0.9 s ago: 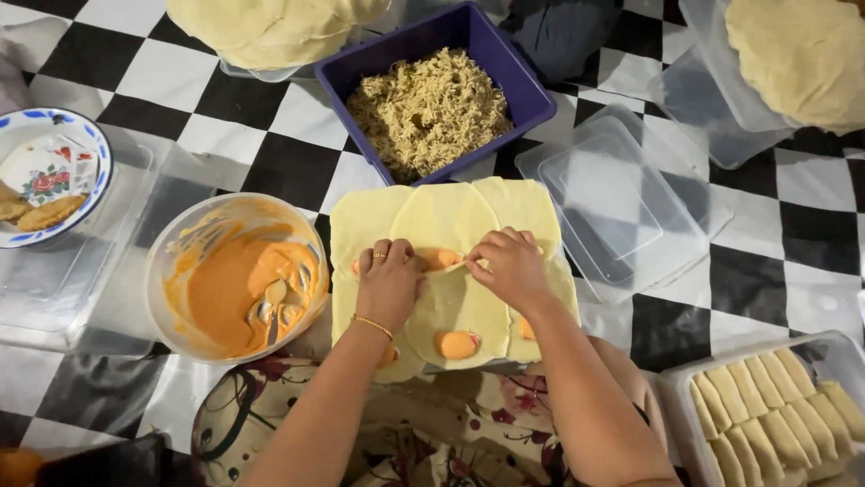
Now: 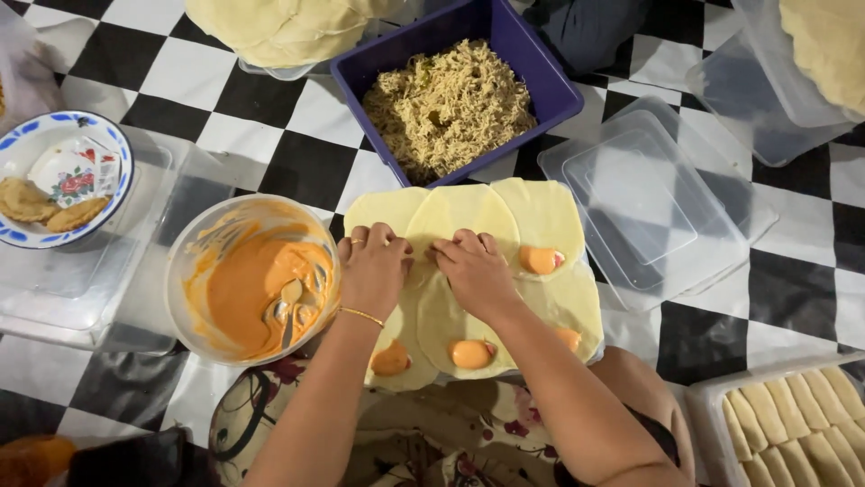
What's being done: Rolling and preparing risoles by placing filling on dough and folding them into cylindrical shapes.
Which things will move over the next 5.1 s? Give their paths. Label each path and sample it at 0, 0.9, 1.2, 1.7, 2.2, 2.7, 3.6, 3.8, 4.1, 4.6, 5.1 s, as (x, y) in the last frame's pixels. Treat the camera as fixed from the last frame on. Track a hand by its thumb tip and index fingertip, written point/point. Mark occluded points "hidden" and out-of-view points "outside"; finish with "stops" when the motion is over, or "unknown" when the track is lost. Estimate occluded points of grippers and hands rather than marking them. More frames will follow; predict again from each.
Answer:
pale yellow risole wrapper with orange filling: (430, 235) (463, 245) (467, 244) (465, 239) (461, 239) (459, 242) (464, 203) (468, 202) (469, 195) (475, 199) (482, 179)
left hand: (408, 260)/(405, 254) (405, 260)/(407, 260) (433, 257)/(435, 248) (444, 265)/(451, 251) (449, 271)/(451, 244) (445, 257)/(448, 243) (451, 201)/(445, 191) (458, 199)/(458, 191) (455, 209)/(454, 187) (457, 201)/(448, 192) (470, 199)/(469, 167)
right hand: (443, 265)/(436, 257) (509, 262)/(509, 264) (498, 250)/(500, 253) (482, 262)/(474, 256) (470, 269)/(471, 247) (470, 266)/(469, 241) (487, 206)/(485, 201) (483, 208)/(478, 205) (491, 207)/(484, 190) (503, 205)/(498, 190) (488, 192)/(487, 160)

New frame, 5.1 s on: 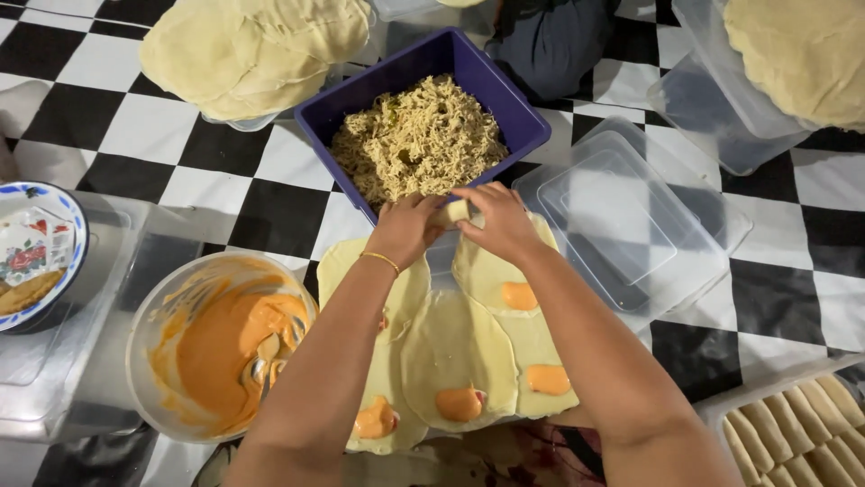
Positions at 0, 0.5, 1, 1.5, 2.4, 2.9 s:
pale yellow risole wrapper with orange filling: (453, 212) (439, 331) (466, 473) (523, 463) outside outside
left hand: (443, 233)/(439, 201) (367, 316)/(454, 299) (366, 442)/(492, 415) outside/(528, 428) (347, 390)/(374, 360) (313, 423)/(333, 398)
right hand: (460, 226)/(456, 194) (455, 412)/(452, 303) outside/(481, 470) outside/(523, 414) outside outside

